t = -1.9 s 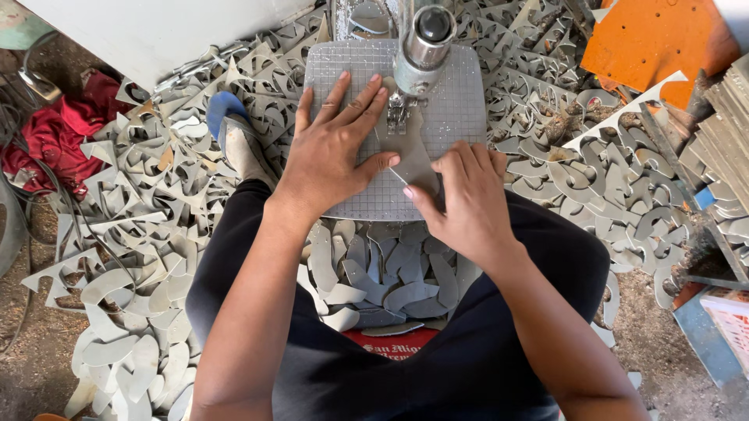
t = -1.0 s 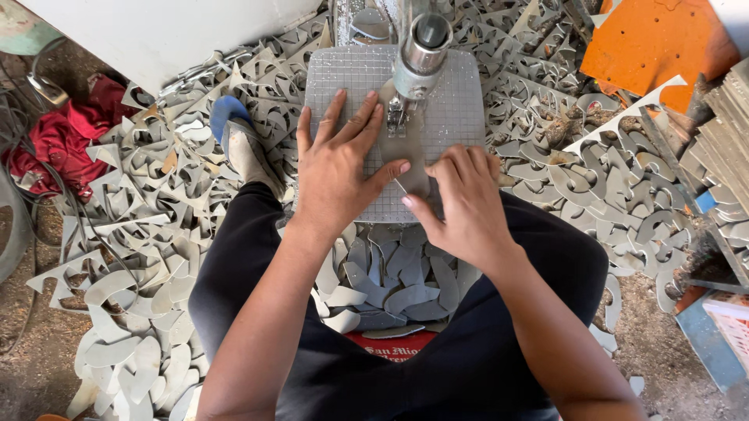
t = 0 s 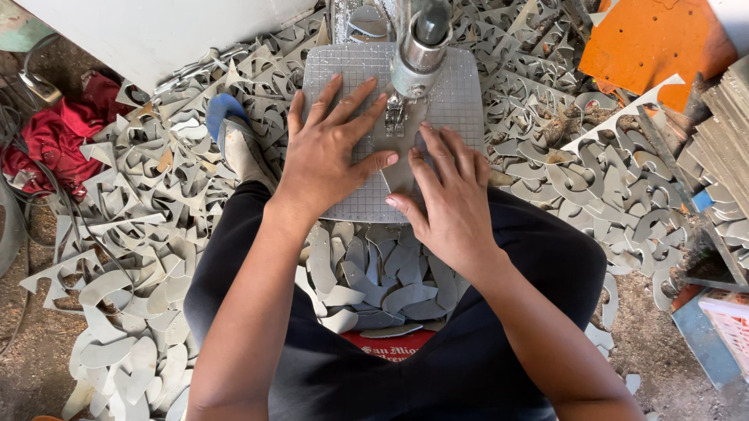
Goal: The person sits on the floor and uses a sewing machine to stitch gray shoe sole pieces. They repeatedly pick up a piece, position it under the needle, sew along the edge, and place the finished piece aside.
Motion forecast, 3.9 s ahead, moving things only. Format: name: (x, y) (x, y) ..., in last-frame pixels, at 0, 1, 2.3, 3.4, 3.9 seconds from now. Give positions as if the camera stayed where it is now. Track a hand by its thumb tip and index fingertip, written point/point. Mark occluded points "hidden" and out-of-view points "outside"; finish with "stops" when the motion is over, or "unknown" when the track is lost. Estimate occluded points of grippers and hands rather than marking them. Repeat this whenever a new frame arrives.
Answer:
curved gray sole piece: (398, 137) (381, 124) (388, 96) (399, 88) (403, 84)
left hand: (396, 165)/(381, 102) (380, 131)/(369, 77) (384, 138)/(371, 76) (374, 122)/(363, 81) (375, 110)/(362, 79)
right hand: (389, 199)/(415, 156) (390, 172)/(400, 142) (421, 154)/(428, 108) (427, 160)/(431, 116) (425, 167)/(430, 122)

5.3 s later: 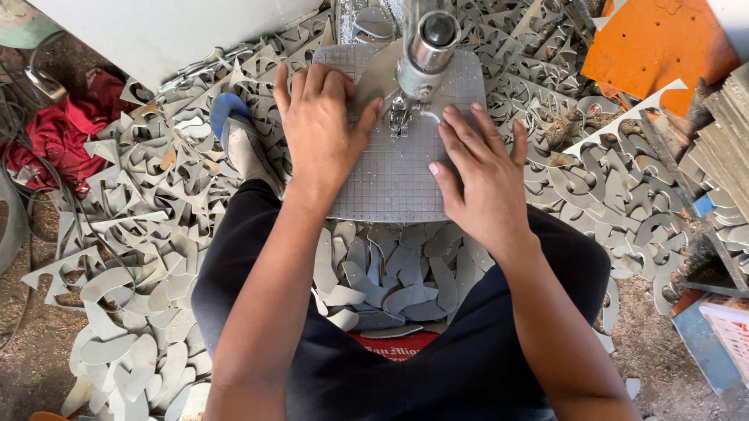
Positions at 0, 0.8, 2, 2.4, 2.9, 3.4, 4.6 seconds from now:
curved gray sole piece: (380, 76) (350, 153) hidden hidden hidden hidden hidden
curved gray sole piece: hidden hidden hidden hidden (410, 189) (411, 175) (413, 156)
left hand: (380, 103)/(352, 94) (313, 191)/(306, 187) (350, 249)/(337, 229) (366, 243)/(360, 227) (396, 185)/(399, 168) (384, 195)/(385, 171) (388, 179)/(385, 166)
right hand: (437, 165)/(445, 129) (475, 181)/(476, 153) (420, 301)/(427, 300) (425, 282)/(428, 280) (462, 201)/(455, 175) (437, 193)/(438, 167) (443, 164)/(436, 141)

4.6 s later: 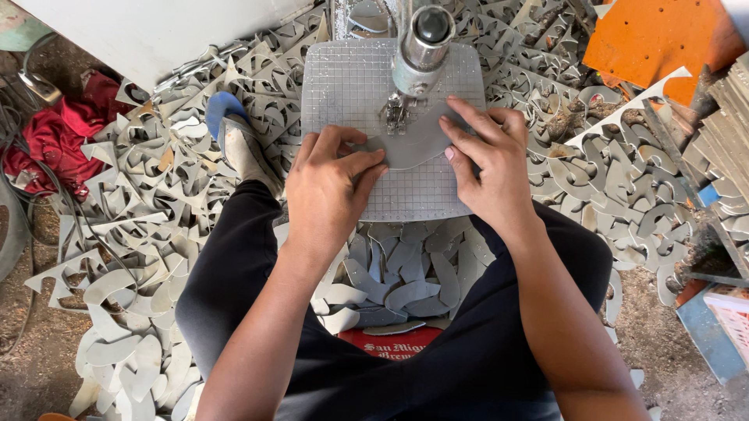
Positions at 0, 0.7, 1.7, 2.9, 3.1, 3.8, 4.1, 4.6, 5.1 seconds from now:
left hand: (383, 170)/(380, 155) (384, 170)/(379, 154) (379, 160)/(375, 144) (366, 140)/(362, 119) (366, 142)/(361, 120) (410, 164)/(357, 107) (404, 162)/(359, 101) (399, 160)/(366, 92) (394, 150)/(376, 90)
right hand: (450, 151)/(441, 124) (451, 150)/(440, 123) (447, 154)/(443, 129) (428, 170)/(442, 152) (426, 171)/(442, 155) (433, 181)/(433, 159) (426, 183)/(436, 151) (415, 184)/(441, 152) (408, 186)/(444, 158)

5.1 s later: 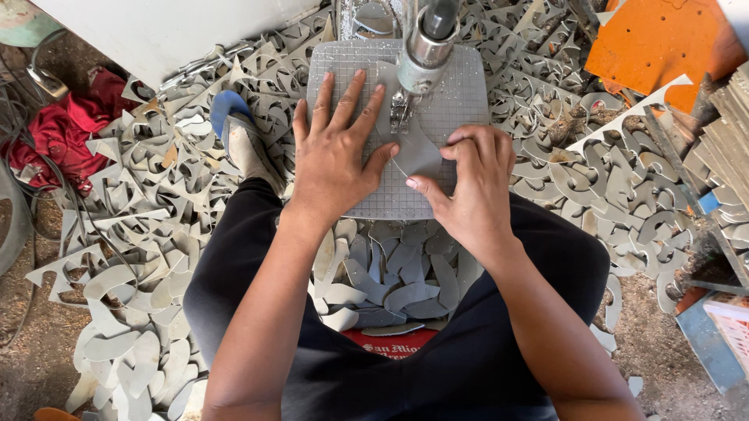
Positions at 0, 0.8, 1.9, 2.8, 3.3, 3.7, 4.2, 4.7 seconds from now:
curved gray sole piece: (405, 140) (400, 137) (396, 134) (394, 134) (392, 132) (394, 128) (395, 122) (398, 114)
left hand: (397, 148)/(379, 89) (407, 170)/(389, 94) (389, 148)/(390, 98) (400, 177)/(381, 116) (395, 171)/(380, 114) (386, 166)/(378, 113) (384, 163)/(378, 111) (380, 155)/(377, 109)
right hand: (411, 184)/(446, 156) (408, 187)/(437, 164) (382, 178)/(422, 138) (419, 170)/(419, 139) (418, 168)/(419, 136) (416, 168)/(417, 134) stops

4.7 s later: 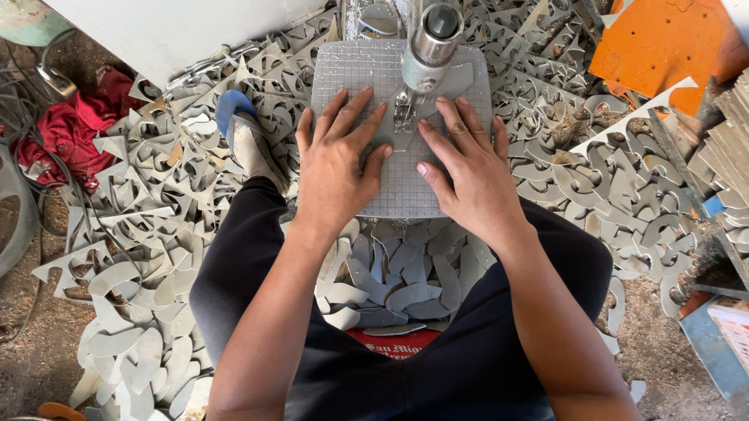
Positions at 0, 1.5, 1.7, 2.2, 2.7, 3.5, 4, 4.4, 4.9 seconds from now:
curved gray sole piece: (404, 113) (410, 102) (411, 101) (415, 96) (416, 92) (362, 62) (385, 161) (460, 185) hidden
left hand: (385, 153)/(384, 108) (388, 139)/(394, 109) (387, 137)/(396, 107) (386, 133)/(396, 104) (383, 130)/(397, 98) (379, 119)/(357, 89) (406, 225)/(413, 193) (340, 161)/(343, 143) (408, 309)/(401, 294)
right hand: (423, 167)/(424, 129) (422, 161)/(428, 119) (423, 160)/(429, 114) (420, 161)/(425, 119) (420, 159)/(426, 117) (433, 172)/(444, 136) (428, 217)/(431, 174) (494, 228)/(494, 197) (468, 267)/(461, 246)

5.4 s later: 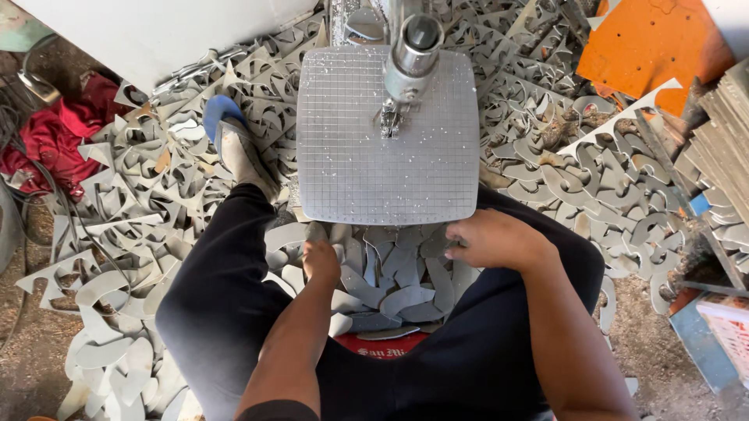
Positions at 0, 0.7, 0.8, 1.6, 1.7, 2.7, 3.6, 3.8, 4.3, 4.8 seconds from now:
curved gray sole piece: hidden (420, 209) (403, 202) (408, 164) (408, 157) (405, 150) (404, 148) (401, 147) (396, 147) (394, 147)
left hand: (335, 254)/(317, 231) (390, 252)/(406, 220) (383, 234)/(396, 202) (377, 197)/(371, 172) (378, 188)/(372, 167) (375, 178)/(370, 157) (374, 171)/(368, 153) (369, 169)/(365, 150) (361, 160)/(357, 141) (355, 152)/(351, 126)
right hand: (449, 257)/(458, 246) (488, 204)/(484, 215) (503, 168)/(495, 173) (438, 177)/(446, 153) (435, 174)/(444, 146) (430, 168)/(443, 139) (430, 168)/(443, 144) (437, 163)/(441, 145) (430, 165)/(438, 153) (428, 172)/(434, 161)

